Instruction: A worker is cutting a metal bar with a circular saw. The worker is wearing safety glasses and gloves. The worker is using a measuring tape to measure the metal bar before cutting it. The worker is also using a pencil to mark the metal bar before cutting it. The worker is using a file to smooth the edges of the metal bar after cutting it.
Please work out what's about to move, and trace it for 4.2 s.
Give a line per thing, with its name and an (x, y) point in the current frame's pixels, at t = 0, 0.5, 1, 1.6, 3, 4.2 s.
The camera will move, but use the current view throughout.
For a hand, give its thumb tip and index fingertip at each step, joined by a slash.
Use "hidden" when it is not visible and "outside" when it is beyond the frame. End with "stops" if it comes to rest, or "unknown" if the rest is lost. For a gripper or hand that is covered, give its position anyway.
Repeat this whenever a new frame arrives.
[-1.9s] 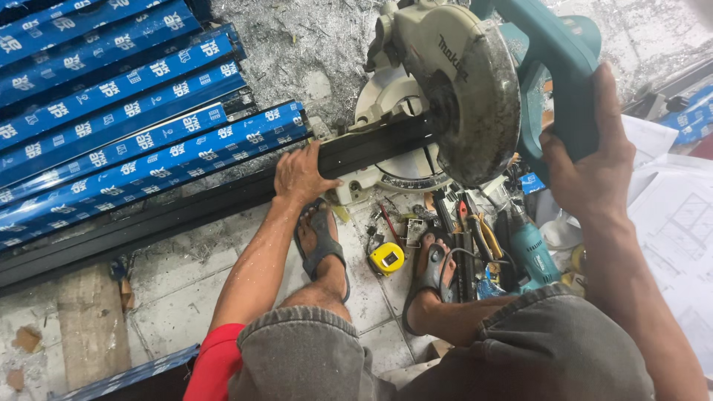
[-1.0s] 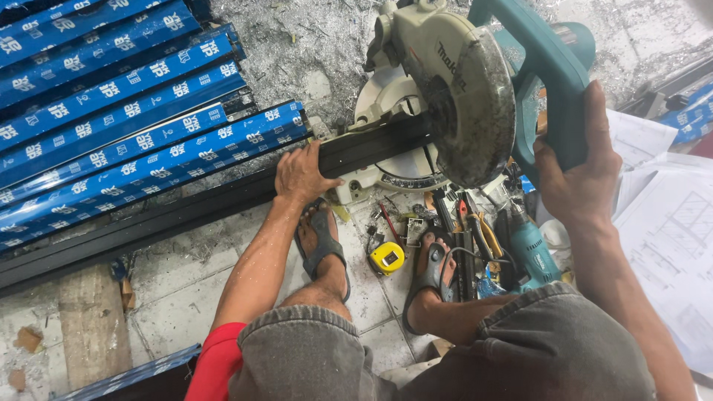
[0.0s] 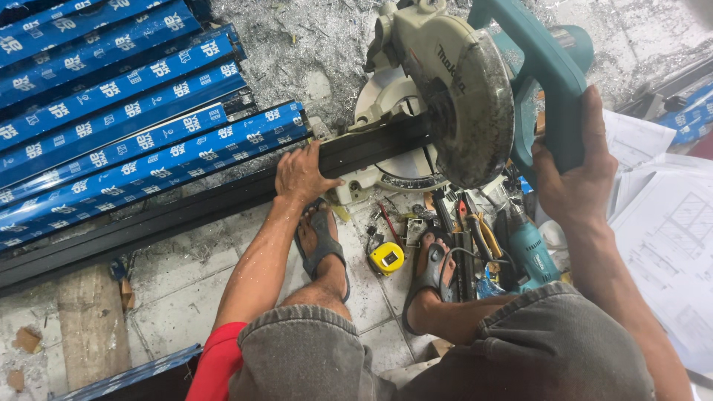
right hand: (543, 146)/(595, 89) (543, 145)/(594, 90) (543, 146)/(593, 91) (541, 148)/(591, 95) (535, 153)/(588, 106) (537, 154)/(587, 105)

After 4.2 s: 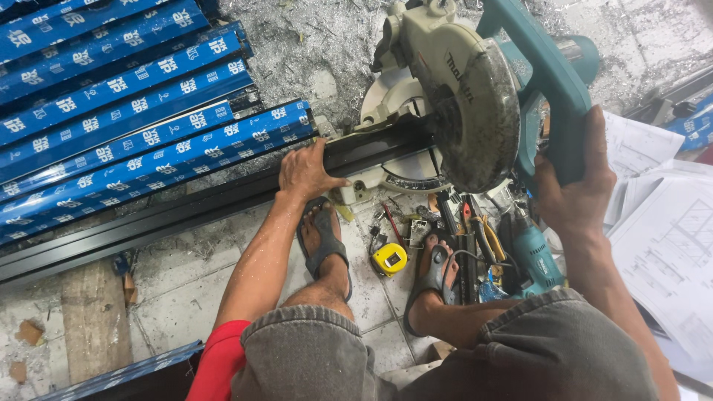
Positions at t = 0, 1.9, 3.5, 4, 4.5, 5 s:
long black metal bar: (216, 202) (214, 217) (230, 207) (233, 202) (265, 196) (269, 201)
Makita miter saw: (483, 106) (491, 85) stops
short metal profile offcut: (419, 232) (419, 232) (398, 161) (400, 161) (396, 162) (392, 163)
left hand: (351, 184)/(324, 144) (356, 205)/(335, 162) (405, 184)/(392, 137) (403, 183)/(389, 136) stops
right hand: (546, 158)/(599, 110) (557, 148)/(628, 114) (416, 174)/(396, 133) (418, 180)/(408, 134) unknown

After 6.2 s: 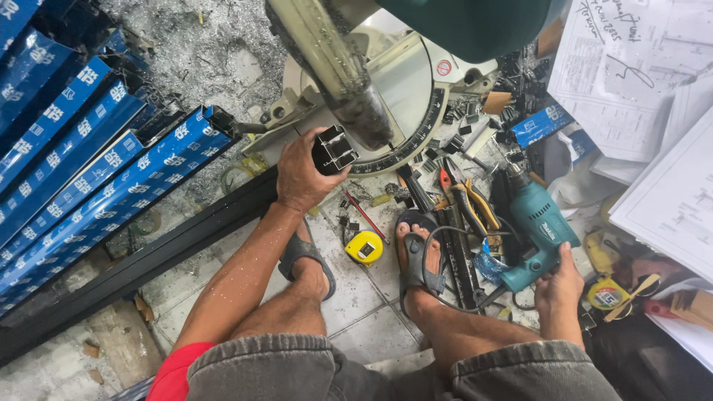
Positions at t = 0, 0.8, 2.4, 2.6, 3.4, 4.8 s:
long black metal bar: (178, 242) (159, 255) (176, 231) stops
Makita miter saw: (356, 61) (356, 61) hidden (373, 50) (359, 90) (361, 87)
short metal profile offcut: (333, 149) (332, 169) (358, 238) stops
teal electric drill: (541, 226) (522, 227) stops
left hand: (347, 165)/(323, 130) (357, 185)/(335, 142) (303, 178)/(254, 145) (303, 176)/(255, 146) (292, 185)/(252, 151) (295, 182)/(251, 145)
right hand: (564, 244)/(562, 248) (522, 230)/(554, 216) unknown

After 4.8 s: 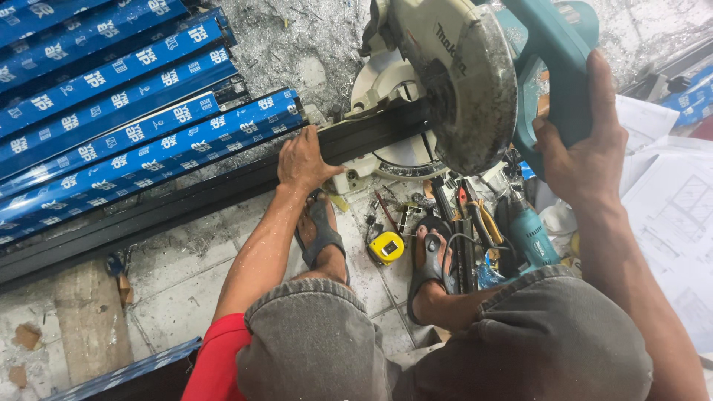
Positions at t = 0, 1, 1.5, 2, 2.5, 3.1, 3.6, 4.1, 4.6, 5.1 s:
right hand: (546, 122)/(595, 54) (543, 121)/(595, 57) (543, 122)/(596, 57) (544, 122)/(595, 58) (543, 123)/(595, 59) (541, 127)/(594, 62) (539, 130)/(591, 68) (538, 132)/(588, 74) stops

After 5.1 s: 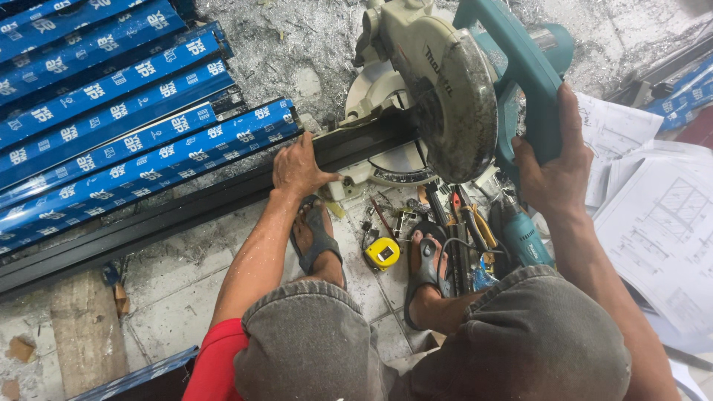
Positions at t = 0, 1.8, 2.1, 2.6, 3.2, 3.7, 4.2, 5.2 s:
long black metal bar: (209, 202) (201, 221) (198, 220) (204, 218) (204, 222) (207, 209) (210, 208) (223, 202)
Makita miter saw: (463, 97) hidden hidden hidden (459, 64) stops
short metal profile offcut: (405, 224) (405, 224) (405, 224) (405, 224) (405, 224) (408, 197) (374, 155) (373, 159)
left hand: (343, 177)/(311, 139) (314, 204)/(286, 170) (308, 205)/(279, 173) (358, 192)/(334, 154) (343, 196)/(326, 160) (380, 192)/(368, 143) (387, 178)/(368, 131) (381, 179)/(370, 139)

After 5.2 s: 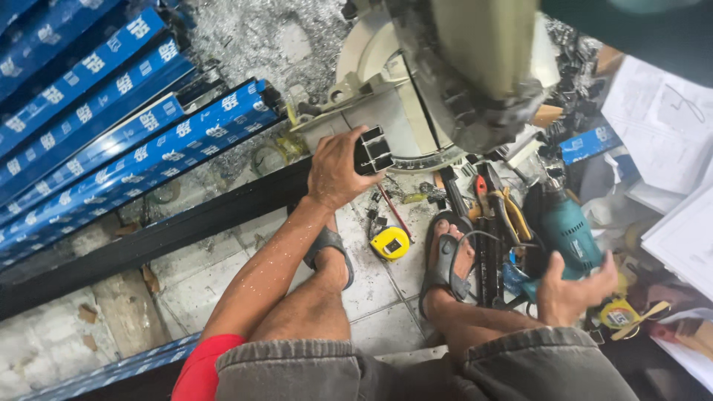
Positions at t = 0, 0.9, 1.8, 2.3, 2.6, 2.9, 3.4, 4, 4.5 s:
long black metal bar: (198, 221) (196, 231) (177, 237) (167, 242) stops
teal electric drill: (570, 236) (575, 238) (675, 375) (340, 241) (331, 226) (329, 221) (331, 213) (333, 207) (336, 209)
right hand: (560, 253)/(612, 255) (604, 250)/(586, 267) (703, 388)/outside (361, 248)/(402, 202) (355, 236)/(397, 205) (353, 235)/(397, 191) (346, 234)/(381, 185) (351, 232)/(383, 173) (346, 233)/(383, 178)

